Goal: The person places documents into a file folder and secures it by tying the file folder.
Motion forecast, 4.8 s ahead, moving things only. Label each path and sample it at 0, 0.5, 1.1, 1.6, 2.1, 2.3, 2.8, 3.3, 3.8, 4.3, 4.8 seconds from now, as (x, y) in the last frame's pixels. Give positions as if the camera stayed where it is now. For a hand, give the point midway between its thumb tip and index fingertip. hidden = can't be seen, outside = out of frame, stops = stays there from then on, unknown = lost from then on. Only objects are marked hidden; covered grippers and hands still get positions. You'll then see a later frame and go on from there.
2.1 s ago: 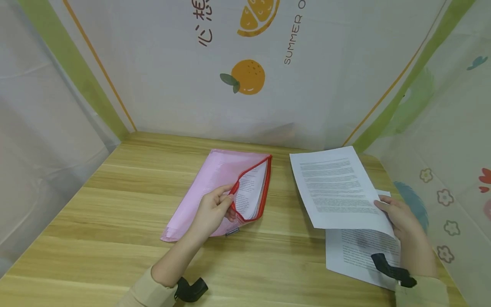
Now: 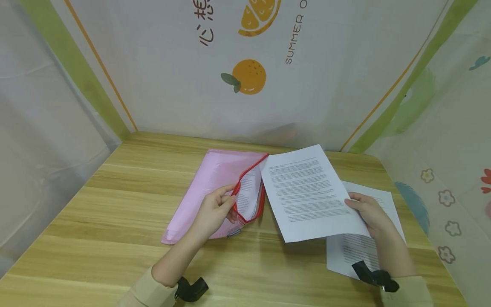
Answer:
pink mesh zip folder: (214, 187) (213, 190) (213, 192) (212, 194) (211, 199) (212, 200) (210, 201) (212, 203) stops
printed white sheet: (308, 192) (300, 189) (292, 187) (287, 188) (281, 194) (285, 192) (285, 194) (281, 202) (285, 199) (271, 203) (264, 205)
left hand: (233, 191) (235, 193) (238, 199) (239, 202) (243, 207) (243, 209) (243, 213) stops
right hand: (340, 196) (333, 196) (326, 197) (322, 198) (316, 197) (320, 196) (320, 195) (313, 198) (321, 195) (304, 202) (287, 209)

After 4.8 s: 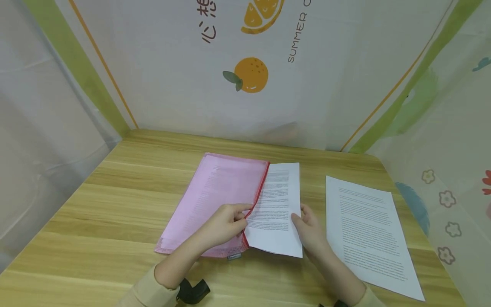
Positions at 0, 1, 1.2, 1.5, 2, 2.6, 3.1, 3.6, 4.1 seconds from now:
printed white sheet: (265, 204) (266, 207) (265, 206) (264, 205) (262, 204) (255, 212) (255, 211) (256, 210) (254, 214)
right hand: (288, 208) (266, 210) (262, 210) (257, 210) (249, 214) (247, 219) (251, 217) stops

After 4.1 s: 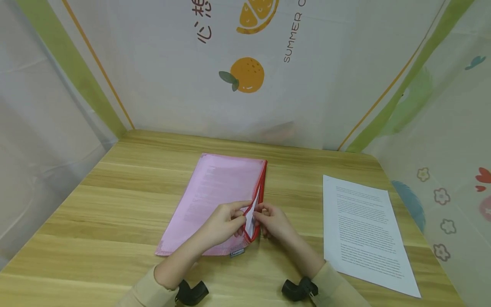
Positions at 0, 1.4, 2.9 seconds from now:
right hand: (249, 214) (262, 205) (333, 182)

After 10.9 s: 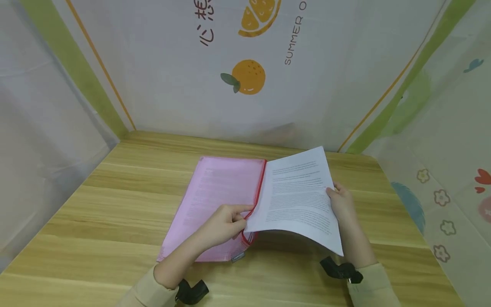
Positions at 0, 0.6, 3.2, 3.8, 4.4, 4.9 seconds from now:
pink mesh zip folder: (214, 203) (213, 205) (221, 215) stops
printed white sheet: (293, 196) (291, 202) (274, 215) (273, 216) (270, 214) (268, 213)
left hand: (246, 216) (245, 220) (256, 229) stops
right hand: (326, 183) (328, 181) (278, 195) (274, 198) (274, 206) (268, 202)

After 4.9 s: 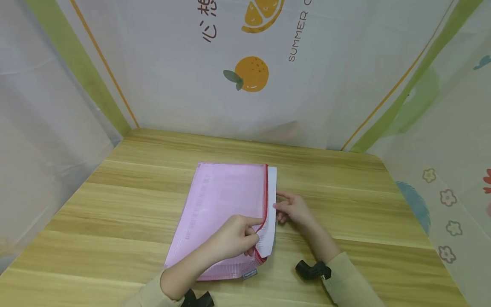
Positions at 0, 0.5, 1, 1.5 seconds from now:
printed white sheet: (270, 212) (270, 215) (267, 249) (268, 248)
left hand: (256, 229) (260, 234) (263, 239) (263, 242)

